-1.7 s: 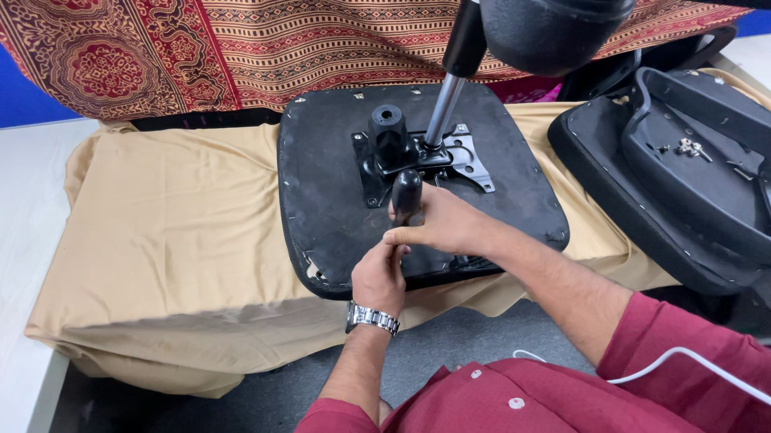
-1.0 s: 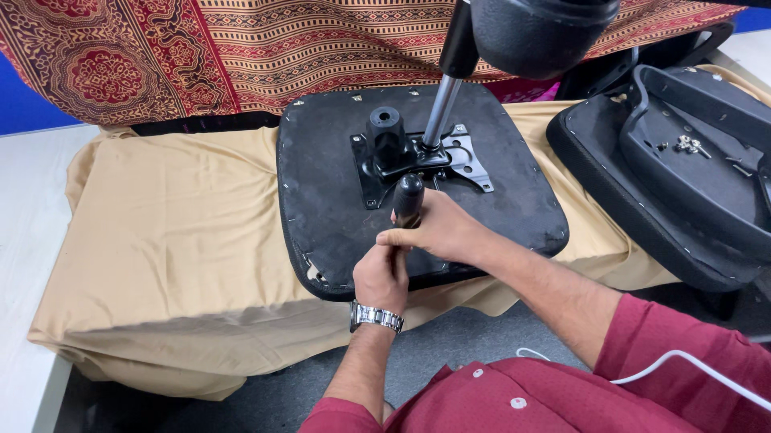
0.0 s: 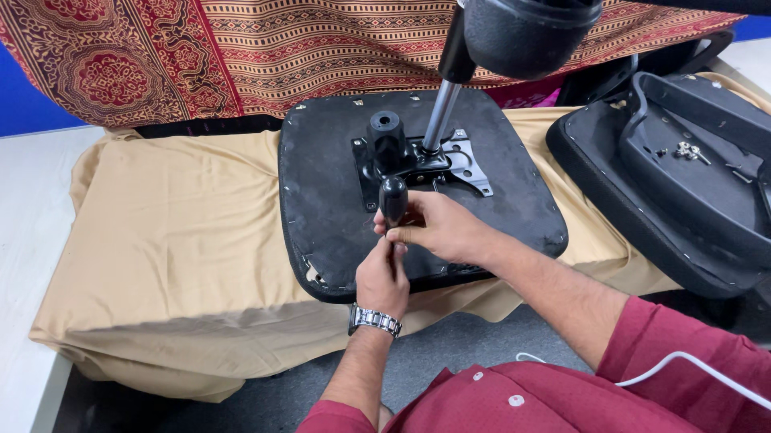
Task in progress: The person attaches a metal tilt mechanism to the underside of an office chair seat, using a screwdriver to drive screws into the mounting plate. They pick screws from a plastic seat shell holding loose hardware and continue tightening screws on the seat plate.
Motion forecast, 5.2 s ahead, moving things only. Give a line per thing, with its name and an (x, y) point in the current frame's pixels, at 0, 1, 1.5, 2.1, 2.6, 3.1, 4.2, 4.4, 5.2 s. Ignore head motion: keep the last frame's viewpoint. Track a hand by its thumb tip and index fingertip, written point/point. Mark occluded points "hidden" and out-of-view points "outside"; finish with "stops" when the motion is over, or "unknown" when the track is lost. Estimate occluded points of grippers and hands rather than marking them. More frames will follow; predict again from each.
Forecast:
black-handled screwdriver: (393, 221) (399, 222) (398, 226) (487, 204) (585, 213) (676, 214) (722, 176) (712, 184) (559, 213)
left hand: (400, 246)/(400, 242) (396, 248)/(396, 242) (397, 251)/(395, 243) (438, 237)/(444, 228) (555, 198)/(548, 197) (662, 201)/(651, 202) (716, 189)/(717, 185) (706, 205)/(707, 201) (593, 248)/(601, 246)
right hand: (384, 239)/(377, 218) (384, 244)/(382, 220) (387, 242)/(386, 233) (466, 190)/(464, 194) (561, 208)/(550, 208) (656, 204)/(642, 206) (714, 186)/(709, 171) (697, 189)/(695, 177) (533, 215)/(519, 216)

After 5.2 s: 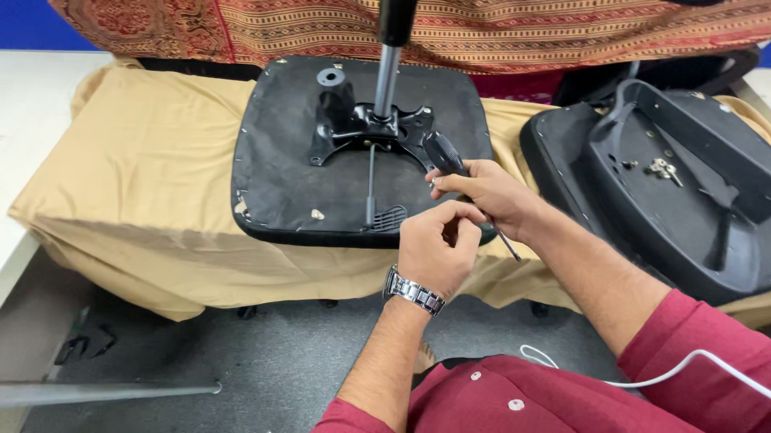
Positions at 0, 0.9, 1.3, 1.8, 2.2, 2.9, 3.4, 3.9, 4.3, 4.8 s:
black-handled screwdriver: (465, 188) (352, 152) (351, 156) (335, 145) (332, 106) (326, 107) (323, 105) stops
small silver screw: (431, 184) (323, 158) (323, 157) (321, 154) (324, 160) (324, 159) hidden hidden hidden hidden
left hand: (469, 218)/(479, 217) (301, 151)/(310, 148) (313, 154)/(323, 147) (327, 160)/(325, 156) stops
right hand: (438, 184)/(431, 185) (326, 151)/(330, 159) (328, 153)/(331, 162) (320, 138)/(325, 138) (324, 100)/(338, 88) (318, 100)/(334, 88) (307, 113)/(325, 96) (302, 115)/(313, 113) (303, 115)/(320, 104) (301, 114)/(311, 101)

